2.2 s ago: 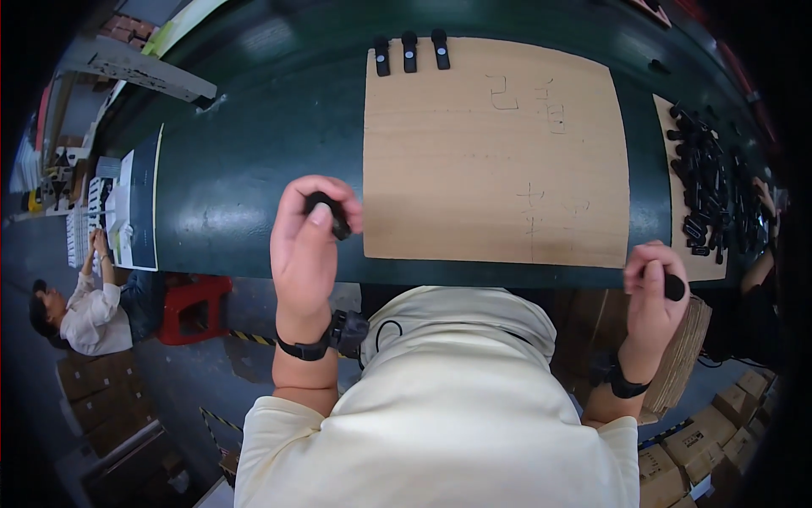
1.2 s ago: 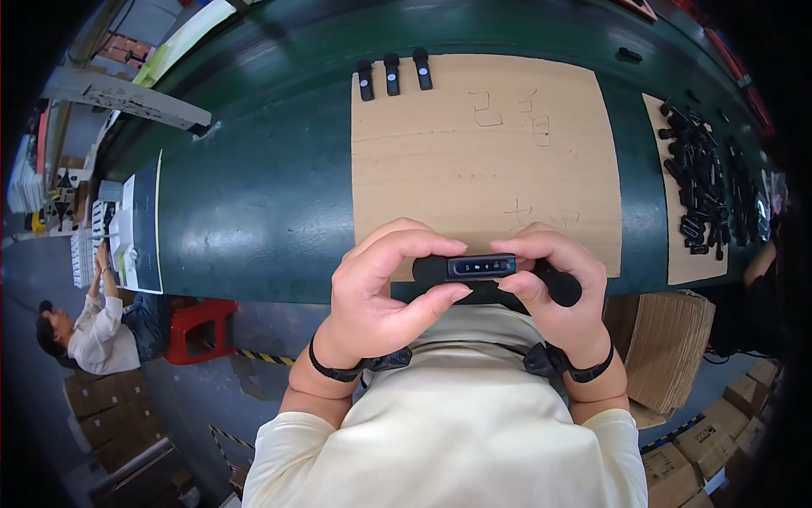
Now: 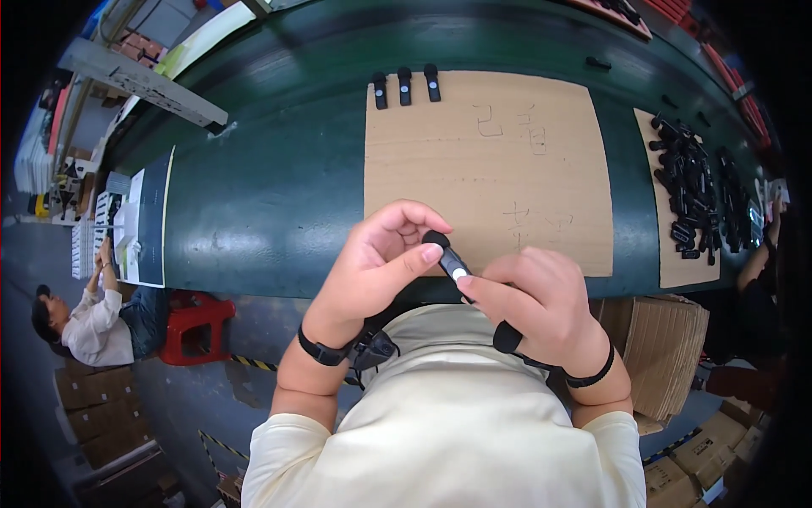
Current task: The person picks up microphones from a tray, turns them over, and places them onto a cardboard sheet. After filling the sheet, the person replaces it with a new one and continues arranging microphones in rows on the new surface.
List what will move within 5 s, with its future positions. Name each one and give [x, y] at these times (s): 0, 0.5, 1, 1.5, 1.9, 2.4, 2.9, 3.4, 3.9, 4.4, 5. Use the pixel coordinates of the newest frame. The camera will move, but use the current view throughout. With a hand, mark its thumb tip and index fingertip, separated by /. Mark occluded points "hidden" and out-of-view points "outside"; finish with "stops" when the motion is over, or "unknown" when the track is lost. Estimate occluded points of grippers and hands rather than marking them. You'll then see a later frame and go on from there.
black clip-on microphone: [449, 260] [435, 91] [454, 85] stops
black clip-on microphone: [509, 335] [570, 260] [602, 243] [597, 222] [623, 141] hidden hidden hidden hidden hidden hidden
left hand: [435, 255]/[446, 221] [427, 87]/[429, 71] [449, 76]/[445, 69] [433, 66]/[431, 58] [424, 105]/[431, 87] [755, 161]/[748, 131] unknown
right hand: [483, 304]/[475, 281] [536, 266]/[540, 243] [565, 250]/[568, 234] [570, 248]/[582, 232] [592, 214]/[596, 192] [764, 241]/[770, 214] unknown

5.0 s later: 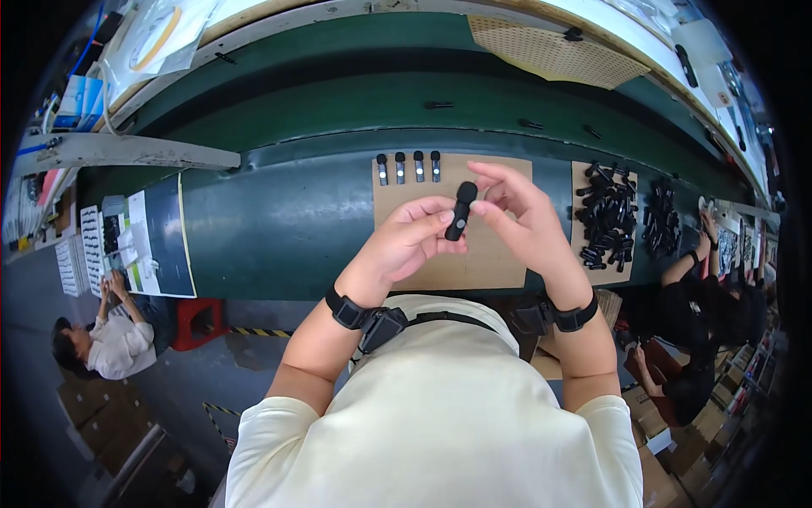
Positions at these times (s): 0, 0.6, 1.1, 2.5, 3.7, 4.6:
black clip-on microphone: [461, 211] [453, 169] stops
black clip-on microphone: [438, 105] [438, 105] [438, 105] [411, 135] [521, 312] [482, 249]
black clip-on microphone: [530, 124] [530, 124] [530, 124] [545, 200] [574, 311] [527, 277]
left hand: [441, 212]/[461, 211] [363, 223]/[361, 222] [329, 197]/[327, 199] [391, 141]/[394, 142] [498, 307]/[506, 286] [463, 256]/[458, 223]
right hand: [480, 203]/[476, 174] [454, 169]/[456, 158] [462, 155]/[463, 144] [524, 206]/[521, 186] [528, 314]/[537, 285] [504, 261]/[510, 246]

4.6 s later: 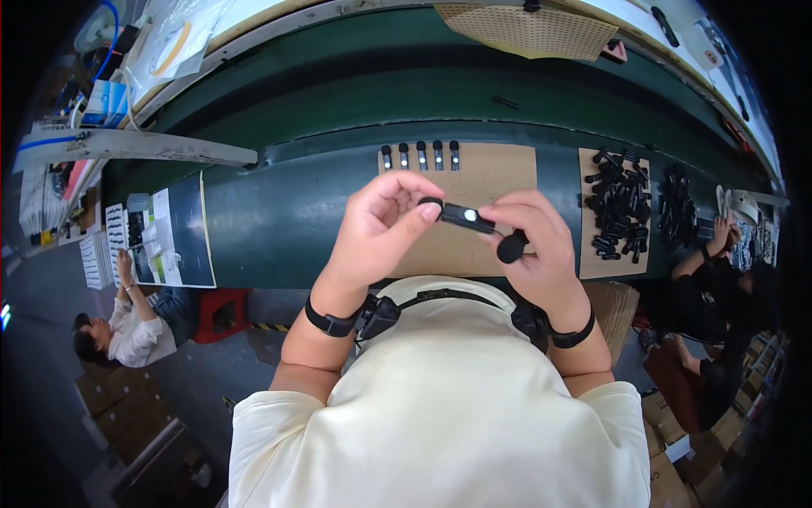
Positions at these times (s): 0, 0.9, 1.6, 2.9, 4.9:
black clip-on microphone: [457, 215] [465, 161] [471, 156] stops
black clip-on microphone: [511, 246] [547, 216] [542, 203] [496, 251] [488, 157]
left hand: [440, 222]/[435, 192] [464, 154]/[463, 147] [480, 158]/[476, 147] [471, 255]/[478, 232] [332, 179]/[331, 179]
right hand: [488, 232]/[487, 212] [537, 229]/[538, 214] [529, 221]/[535, 205] unknown

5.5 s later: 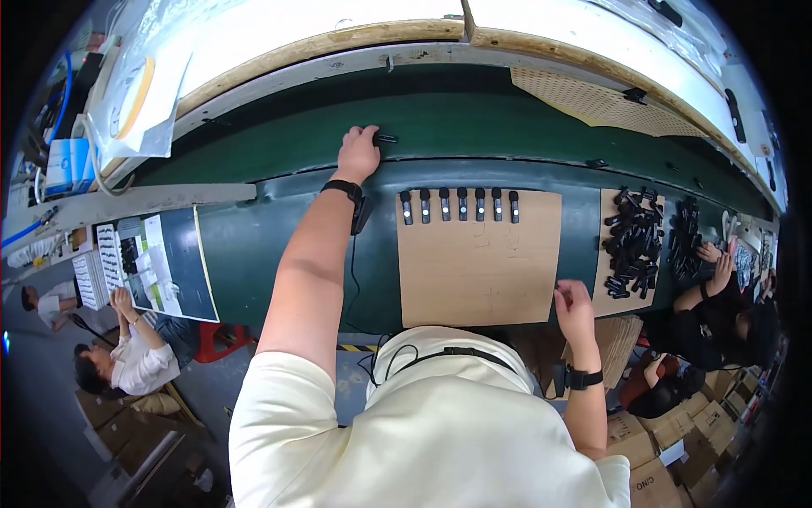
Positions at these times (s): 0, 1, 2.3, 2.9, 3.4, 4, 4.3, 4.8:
black clip-on microphone: [383, 138] [515, 372] [539, 405] [535, 208] stops
black clip-on microphone: [596, 163] [596, 163] [596, 163] [596, 163] [596, 163] [516, 155] [526, 175] [626, 454]
left hand: [377, 146]/[374, 133] [482, 359]/[486, 340] [496, 355]/[507, 342] [434, 288]/[432, 273] [435, 272]/[434, 257] [415, 275]/[412, 262] [433, 268]/[431, 255] [497, 329]/[507, 307]
right hand: [559, 294]/[561, 284] [497, 355]/[512, 338] [523, 348]/[533, 342] [527, 211]/[537, 209] [524, 203]/[534, 200] [517, 153]/[516, 143] [511, 175]/[512, 161] [528, 327]/[541, 305]

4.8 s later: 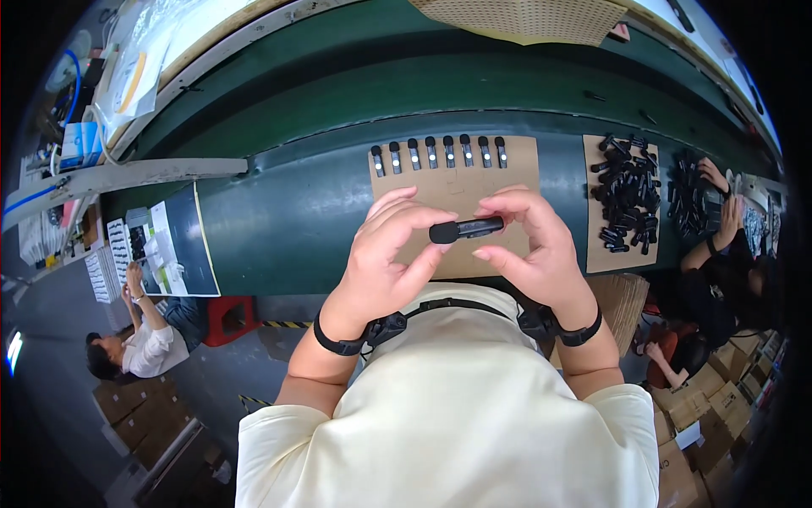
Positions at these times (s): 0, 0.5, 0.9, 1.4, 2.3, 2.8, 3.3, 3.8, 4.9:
black clip-on microphone: [466, 230] [469, 331] [465, 360] [462, 350] [489, 207] [519, 152] stops
black clip-on microphone: [594, 95] [594, 95] [594, 95] [594, 95] [594, 95] [594, 95] [594, 95] [519, 78] [547, 462]
left hand: [444, 247]/[447, 218] [448, 277]/[448, 255] [451, 285]/[453, 264] [451, 287]/[455, 267] [437, 237]/[435, 218] [408, 217]/[402, 206] [413, 207]/[409, 197] [395, 224]/[391, 216] [467, 274]/[472, 245]
right hand: [480, 243]/[487, 215] [480, 277]/[485, 255] [476, 283]/[481, 262] [477, 281]/[481, 264] [497, 215]/[502, 199] [516, 161]/[527, 161] [529, 151]/[539, 146] [519, 98]/[519, 85] [499, 270]/[505, 244]

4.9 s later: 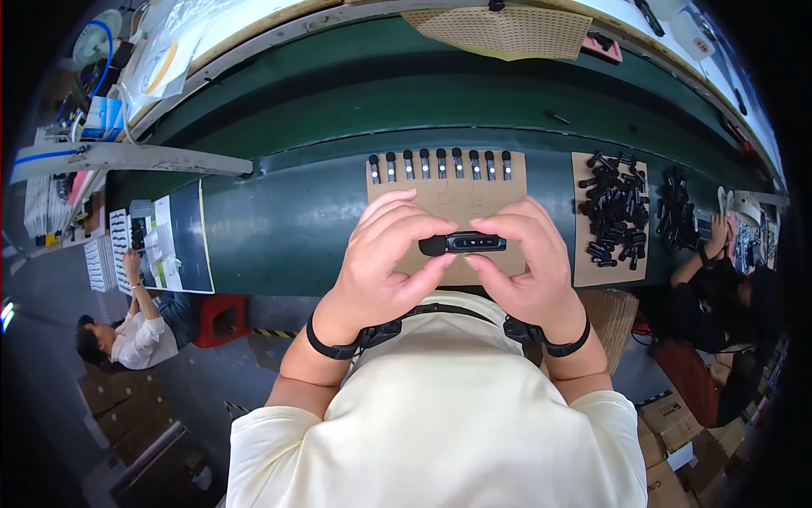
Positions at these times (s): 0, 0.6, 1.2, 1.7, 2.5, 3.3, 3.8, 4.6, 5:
black clip-on microphone: [462, 244] [379, 275] [404, 247] [378, 205] stops
black clip-on microphone: [558, 118] [558, 118] [558, 118] [558, 118] [558, 118] [558, 118] [498, 99] [455, 90] hidden
left hand: [446, 257]/[450, 227] [429, 264]/[430, 241] [429, 256]/[422, 228] [388, 209]/[378, 187] [381, 199]/[377, 194] [376, 196]/[364, 188] [499, 257]/[517, 226] [523, 310]/[535, 283] [536, 310]/[546, 284]
right hand: [476, 255]/[479, 224] [450, 262]/[457, 236] [457, 262]/[464, 231] [468, 235]/[468, 208] [493, 231]/[491, 215] [512, 195]/[511, 183] [446, 95]/[445, 92] [471, 108]/[466, 97] [554, 115]/[555, 102]

